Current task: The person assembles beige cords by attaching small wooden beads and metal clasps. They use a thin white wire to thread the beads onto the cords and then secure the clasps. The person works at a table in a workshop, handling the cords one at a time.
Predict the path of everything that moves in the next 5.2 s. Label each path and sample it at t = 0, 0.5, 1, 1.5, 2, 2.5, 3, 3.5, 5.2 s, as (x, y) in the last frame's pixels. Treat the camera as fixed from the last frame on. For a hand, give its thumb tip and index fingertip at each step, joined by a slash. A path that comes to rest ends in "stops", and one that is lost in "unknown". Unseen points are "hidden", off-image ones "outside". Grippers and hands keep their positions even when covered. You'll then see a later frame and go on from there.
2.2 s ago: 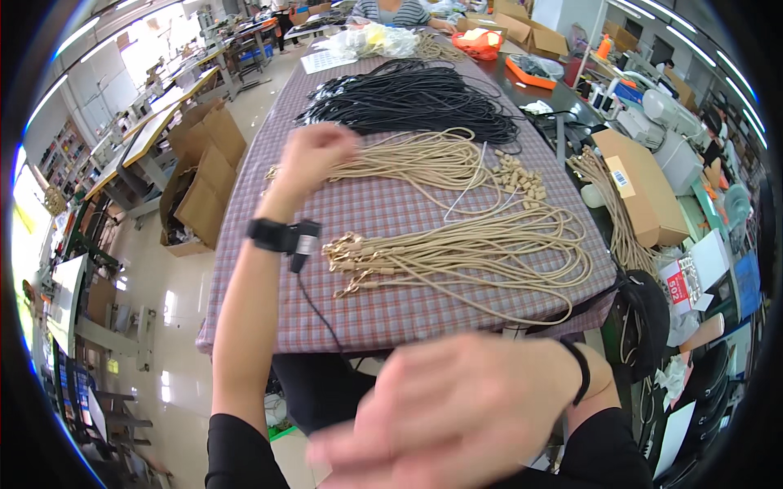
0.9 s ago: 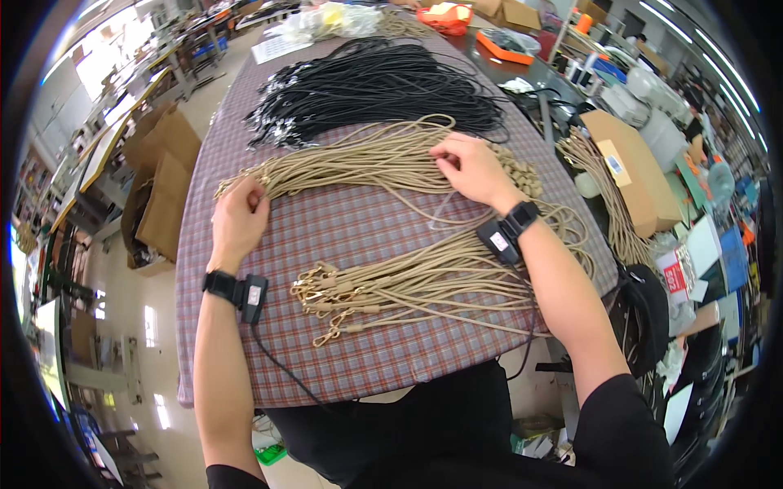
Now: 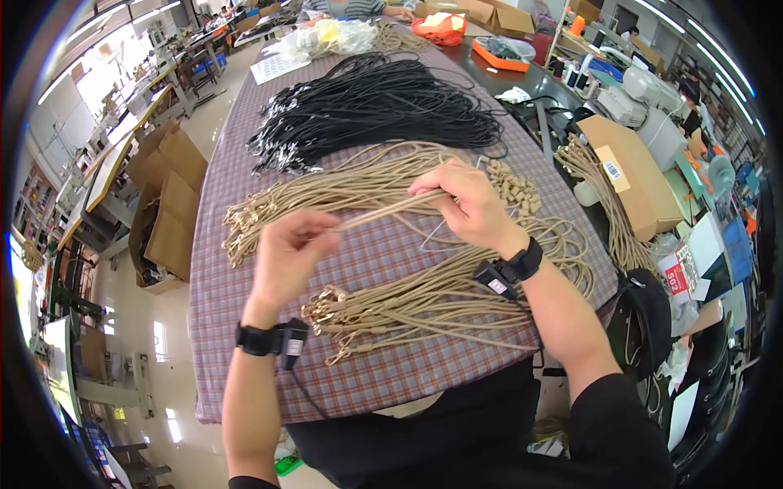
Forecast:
beige cord with gold clasp: (377, 213) (352, 214) (294, 292) (278, 294) (279, 296) (277, 306) (270, 298) (282, 293) (281, 298)
thin white wire: (432, 235) hidden hidden hidden (420, 190) (380, 222) (367, 300) (360, 254) (430, 172)
left hand: (333, 236)/(336, 224) (255, 254)/(251, 247) (382, 263)/(384, 253) (350, 233)/(350, 245) (337, 230)/(344, 239) (336, 234)/(339, 240) (322, 223)/(323, 221) (366, 251)/(368, 250) (338, 236)/(341, 261)
right hand: (422, 200)/(418, 186) (449, 179)/(446, 180) (386, 259)/(393, 250) (428, 238)/(424, 235) (428, 189)/(421, 178) (395, 241)/(382, 231) (378, 328)/(374, 334) (382, 264)/(365, 233) (384, 191)/(378, 208)

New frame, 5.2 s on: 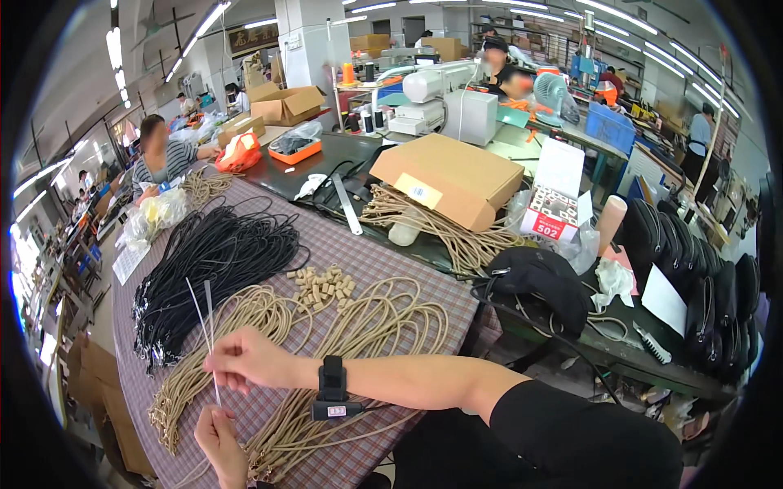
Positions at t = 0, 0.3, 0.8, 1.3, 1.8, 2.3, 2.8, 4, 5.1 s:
beige cord with gold clasp: (206, 465) (205, 464) (225, 463) (254, 461) (254, 443) (253, 429) (254, 416) (250, 418) (247, 422)
thin white wire: (210, 342) (228, 342) (225, 341) (239, 394) (241, 386) (235, 357) (210, 334) (219, 390) (222, 384)
small wooden bead: hidden hidden hidden hidden (285, 274) (250, 257) (186, 389) (210, 394) hidden
left hand: (212, 405)/(229, 420) (226, 410)/(237, 423) (206, 409)/(221, 413) (248, 317)/(245, 314) (282, 278)/(283, 271) (248, 269)/(246, 257) (192, 386)/(194, 378) (210, 393)/(210, 389) (225, 394)/(222, 386)
right hand: (207, 363)/(214, 376) (222, 306)/(224, 319) (215, 310)/(219, 324) (233, 401)/(241, 408) (238, 388)/(242, 395) (222, 339)/(230, 346) (215, 337)/(226, 347) (232, 389)/(238, 386) (229, 383)/(238, 380)

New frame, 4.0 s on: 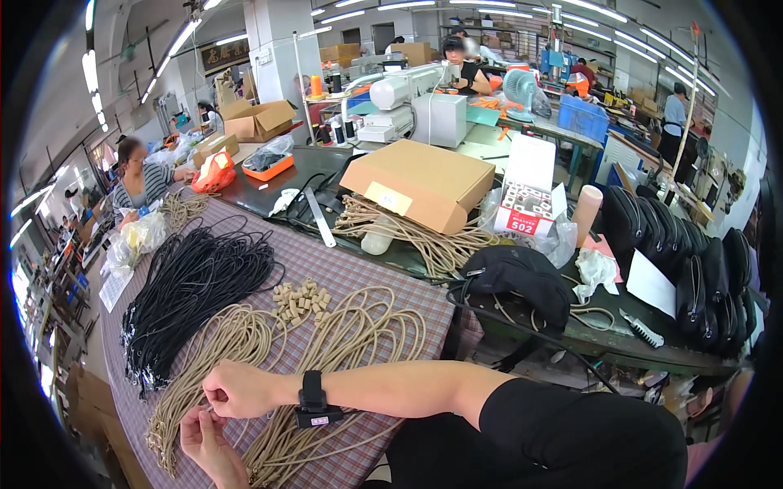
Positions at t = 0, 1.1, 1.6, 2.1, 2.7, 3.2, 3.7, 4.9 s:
beige cord with gold clasp: (241, 434) (238, 439) (233, 446) (228, 460) (235, 442) (232, 451) (231, 452) (190, 481)
thin white wire: (208, 408) (211, 402) (203, 399) (200, 394) (197, 388) (189, 397) (183, 405) (189, 354)
left hand: (201, 412)/(200, 408) (215, 412)/(211, 405) (180, 414)/(164, 399) unknown
right hand: (221, 407)/(227, 403) (217, 400)/(226, 397) (214, 400)/(232, 395) (215, 396)/(239, 392) (210, 393)/(219, 388) (223, 425)/(228, 412) (217, 406)/(225, 402) (198, 405)/(211, 401)

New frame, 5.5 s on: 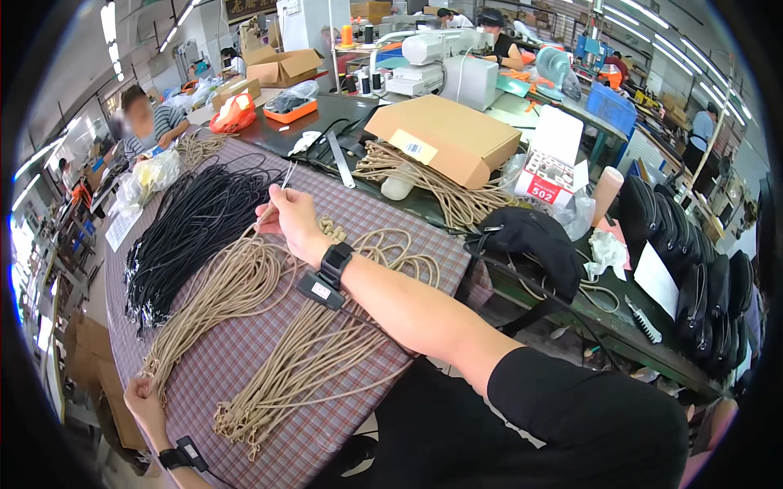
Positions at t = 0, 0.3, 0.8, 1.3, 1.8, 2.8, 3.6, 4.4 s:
beige cord with gold clasp: (196, 300) (202, 291) (201, 295) (195, 308) (233, 368) (223, 390) (222, 395) (225, 386)
thin white wire: (283, 187) (306, 177) (304, 183) (285, 175) (216, 233) (177, 291) (240, 288) (248, 280)
small wooden bead: (258, 225) (265, 222) (264, 226) (250, 231) (210, 300) (199, 353) hidden (206, 352)
left hand: (151, 381)/(149, 387) (149, 377)/(152, 390) (155, 377)/(159, 388) (161, 388)/(155, 397) (165, 374)/(157, 370) (196, 350)/(208, 357) (192, 351)/(208, 368) (200, 353)/(210, 359)
right hand: (271, 184)/(264, 204) (290, 179)/(281, 196) (294, 181)/(284, 194) (276, 182)/(268, 201) (214, 249)/(215, 271) (190, 326)/(201, 342) (214, 364)/(211, 350) (218, 360)/(214, 347)

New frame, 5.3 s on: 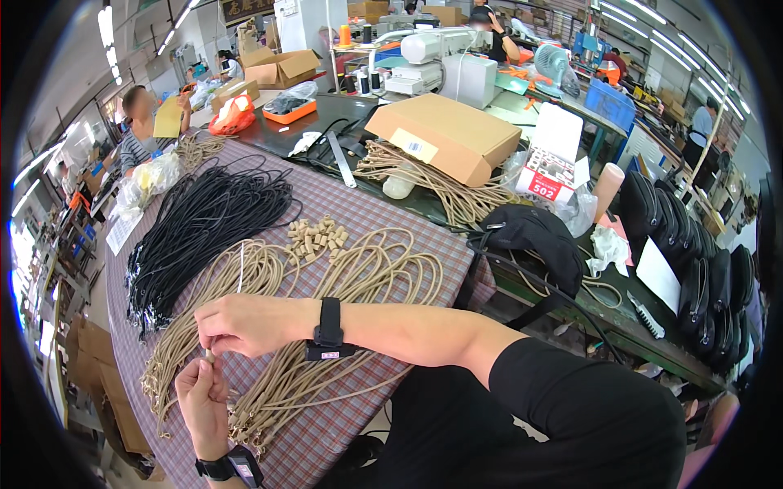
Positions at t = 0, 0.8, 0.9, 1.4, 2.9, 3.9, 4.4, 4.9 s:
beige cord with gold clasp: (228, 394) (223, 387) (225, 389) (226, 393) (181, 397) (182, 401) (188, 375) (197, 364)
thin white wire: (241, 275) (247, 279) (248, 282) (240, 276) (218, 345) (254, 361) (279, 261) (249, 355)
left hand: (201, 358)/(214, 368) (202, 357)/(213, 368) (204, 356)/(215, 364) (215, 362)/(222, 368) (217, 350)/(233, 362) (231, 350)/(233, 349) (233, 345)/(237, 351) (244, 345)/(248, 353)
right hand: (221, 354)/(215, 346) (220, 360)/(222, 350) (220, 361)/(223, 350) (227, 377)/(237, 349) (225, 360)/(219, 347) (210, 338)/(219, 339) (263, 172)/(272, 190) (220, 365)/(194, 344)

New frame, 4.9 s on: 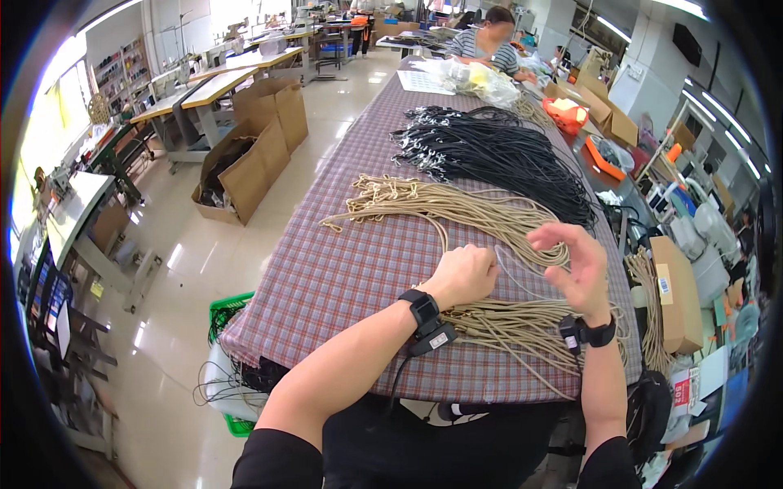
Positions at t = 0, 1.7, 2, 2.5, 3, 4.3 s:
beige cord with gold clasp: (438, 230) (435, 227) (441, 227) (434, 233) (438, 231) (509, 237)
left hand: (496, 267)/(484, 272) (492, 273)/(486, 271) (490, 263)/(483, 262) (507, 255)/(502, 256) (511, 262)/(507, 260) (477, 242)/(471, 243)
right hand: (536, 271)/(538, 240) (451, 315)/(433, 308) (511, 235)/(503, 244) (520, 245)/(513, 248) (516, 255)/(515, 262) (620, 228)/(607, 232)

